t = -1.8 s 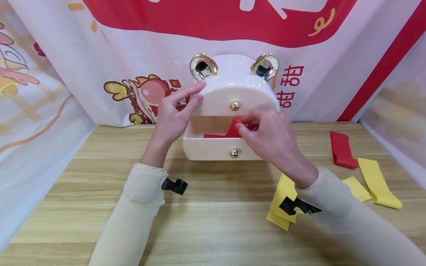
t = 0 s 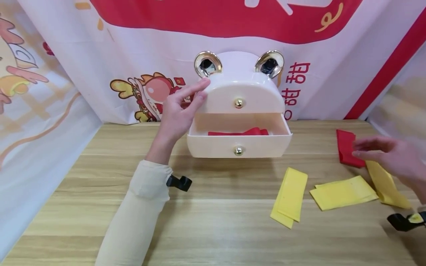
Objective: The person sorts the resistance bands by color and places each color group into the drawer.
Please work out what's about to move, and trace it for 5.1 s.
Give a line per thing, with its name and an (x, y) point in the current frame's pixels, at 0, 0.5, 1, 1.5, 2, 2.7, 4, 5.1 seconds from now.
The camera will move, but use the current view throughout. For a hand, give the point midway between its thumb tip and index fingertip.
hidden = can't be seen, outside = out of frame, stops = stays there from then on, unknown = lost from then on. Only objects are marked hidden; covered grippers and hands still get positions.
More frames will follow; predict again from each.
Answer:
red resistance band: (348, 148) (347, 147) (346, 145) (341, 145) (329, 142) (316, 153) (250, 97) (213, 120)
right hand: (347, 146) (343, 158) (346, 152) (339, 141) (329, 129) (315, 129) (259, 45) (220, 100)

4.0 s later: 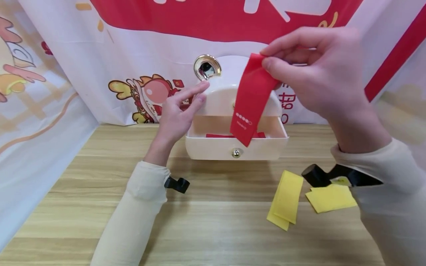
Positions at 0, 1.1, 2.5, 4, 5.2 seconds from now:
red resistance band: (252, 100) (212, 122) (243, 133) (245, 133) hidden
white rectangular drawer with gold knob: (236, 149) (236, 149) (236, 149) (236, 148) (235, 127)
right hand: (259, 50) (219, 102) (257, 119) (231, 154) (230, 131)

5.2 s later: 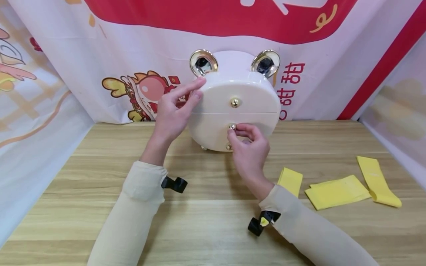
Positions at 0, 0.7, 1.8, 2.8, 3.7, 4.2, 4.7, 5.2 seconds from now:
white curved drawer with gold knob: (228, 144) (228, 144) (231, 144) (230, 143) (230, 144) (230, 148) (231, 156) (231, 158)
right hand: (227, 129) (228, 143) (223, 145) (223, 145) (223, 147) (224, 154) (225, 162) (225, 165)

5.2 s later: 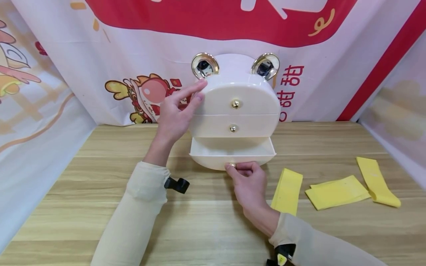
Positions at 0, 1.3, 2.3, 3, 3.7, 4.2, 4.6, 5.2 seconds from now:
yellow resistance band: (287, 194) (287, 194) (286, 198) (285, 199) (285, 198) (285, 194) (282, 188) (278, 173)
right hand: (226, 166) (283, 148) (282, 171) (281, 175) (282, 173) (282, 170) (284, 166) (280, 154)

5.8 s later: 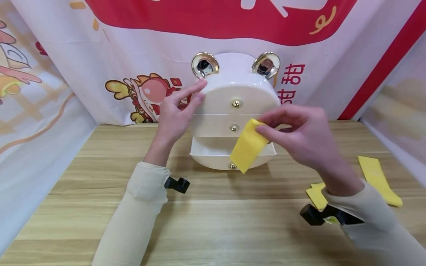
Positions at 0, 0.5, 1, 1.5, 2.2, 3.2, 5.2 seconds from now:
yellow resistance band: (248, 146) (225, 126) (208, 128) (217, 140) (233, 146) (243, 150) (243, 150)
right hand: (253, 124) (229, 105) (211, 112) (215, 129) (232, 139) (254, 140) (350, 172)

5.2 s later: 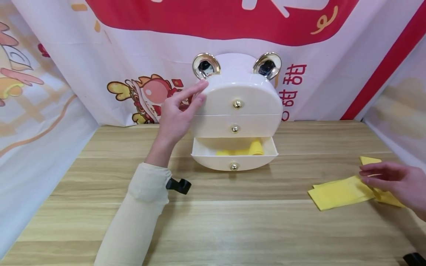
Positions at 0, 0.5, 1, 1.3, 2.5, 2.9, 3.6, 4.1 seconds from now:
yellow resistance band: (341, 192) (342, 193) (341, 189) (341, 185) (322, 152) (312, 136) (277, 128) (238, 128)

